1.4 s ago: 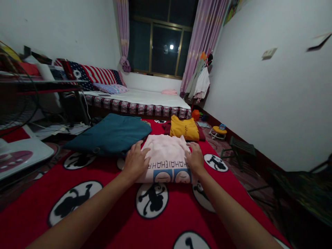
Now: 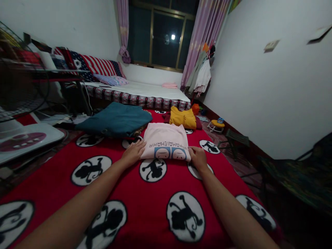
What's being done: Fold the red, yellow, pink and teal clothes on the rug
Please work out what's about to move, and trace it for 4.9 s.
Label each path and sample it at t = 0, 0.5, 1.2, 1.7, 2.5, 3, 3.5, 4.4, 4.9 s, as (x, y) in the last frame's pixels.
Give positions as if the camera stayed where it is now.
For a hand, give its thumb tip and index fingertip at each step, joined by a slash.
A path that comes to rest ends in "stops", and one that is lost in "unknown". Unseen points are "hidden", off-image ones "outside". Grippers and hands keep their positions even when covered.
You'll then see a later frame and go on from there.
pink sweatshirt with smiley print: (166, 142) (165, 142) (168, 143) (165, 140) (170, 138) (166, 135) (168, 138) (170, 143) (175, 141)
left hand: (144, 148)/(147, 143) (143, 158)/(142, 154) (157, 142)/(161, 134) (165, 142)/(160, 135) (145, 151)/(147, 150) (159, 136)/(158, 139) (195, 164)/(202, 159) (157, 130)/(153, 126) (162, 127)/(163, 126)
right hand: (190, 147)/(187, 148) (188, 158)/(190, 161) (184, 138)/(182, 131) (170, 138)/(170, 134) (146, 133)/(150, 130) (166, 117)/(168, 119) (195, 138)/(194, 138) (185, 133)/(187, 129) (191, 134)/(190, 132)

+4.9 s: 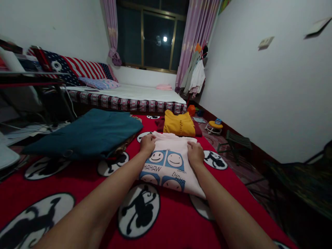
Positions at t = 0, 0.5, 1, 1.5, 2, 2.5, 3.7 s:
pink sweatshirt with smiley print: (170, 161) (168, 162) (168, 162) (168, 162) (168, 162) (172, 154) (176, 120)
left hand: (155, 138)/(156, 136) (176, 153)/(172, 144) (162, 153)/(157, 144) (149, 180)/(145, 165) (138, 165)/(132, 163) (164, 174)/(170, 167) (152, 167)/(158, 161)
right hand: (190, 144)/(189, 142) (185, 143)/(185, 138) (176, 153)/(178, 144) (186, 179)/(186, 167) (200, 171)/(201, 166) (174, 152)/(181, 159) (174, 120)/(181, 114)

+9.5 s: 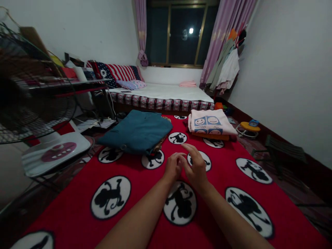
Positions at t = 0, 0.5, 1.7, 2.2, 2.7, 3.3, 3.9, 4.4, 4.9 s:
teal garment: (138, 131) (138, 131) (168, 149) (168, 148) (170, 153) (154, 155) (185, 150) (201, 180) (201, 181)
right hand: (184, 157)/(183, 147) (191, 163)/(188, 164) (211, 155)/(204, 152) (192, 165)/(193, 155) (210, 159)/(209, 155) (169, 140)/(175, 133) (208, 132)/(210, 125) (244, 188)/(238, 178) (210, 191)/(210, 178)

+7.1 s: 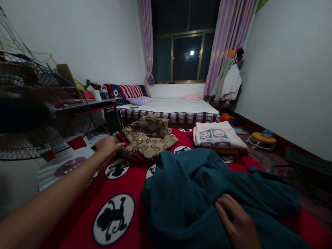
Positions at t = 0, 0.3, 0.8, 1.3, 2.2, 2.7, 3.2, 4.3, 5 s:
teal garment: (202, 197) (202, 197) (202, 197) (202, 197) (213, 212) (200, 216) (193, 188) (198, 222) (193, 227)
brown patterned garment: (147, 138) (148, 137) (142, 135) (140, 139) stops
left hand: (129, 145)/(121, 143) (135, 157)/(138, 138) (142, 149)/(135, 142) (166, 168)/(164, 157) (187, 243)/(182, 195) (153, 184)/(154, 177) (159, 156)/(157, 149) (154, 210)/(162, 211) (153, 185)/(154, 163)
right hand: (216, 205)/(215, 205) (217, 205)/(215, 204) (216, 204)/(215, 204) (217, 205)/(215, 205) (219, 172)/(225, 160) (225, 185)/(226, 191) (242, 187)/(241, 171) (264, 236)/(249, 229) (240, 211)/(235, 183)

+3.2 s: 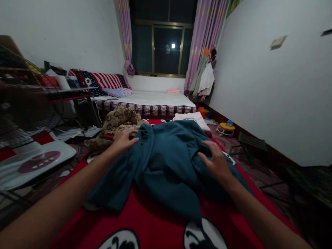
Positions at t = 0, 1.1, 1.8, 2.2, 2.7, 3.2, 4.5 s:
teal garment: (169, 159) (170, 175) (168, 185) (167, 185) (169, 185) stops
left hand: (141, 139)/(140, 134) (138, 170)/(144, 172) (137, 162)/(137, 146) (127, 151)/(125, 145) (147, 145)/(149, 142) (153, 144)/(151, 141) (162, 181)/(167, 171)
right hand: (200, 152)/(201, 142) (207, 174)/(201, 174) (199, 168)/(198, 153) (213, 154)/(215, 155) (193, 144)/(194, 138) (189, 145)/(191, 143) (219, 218)/(205, 204)

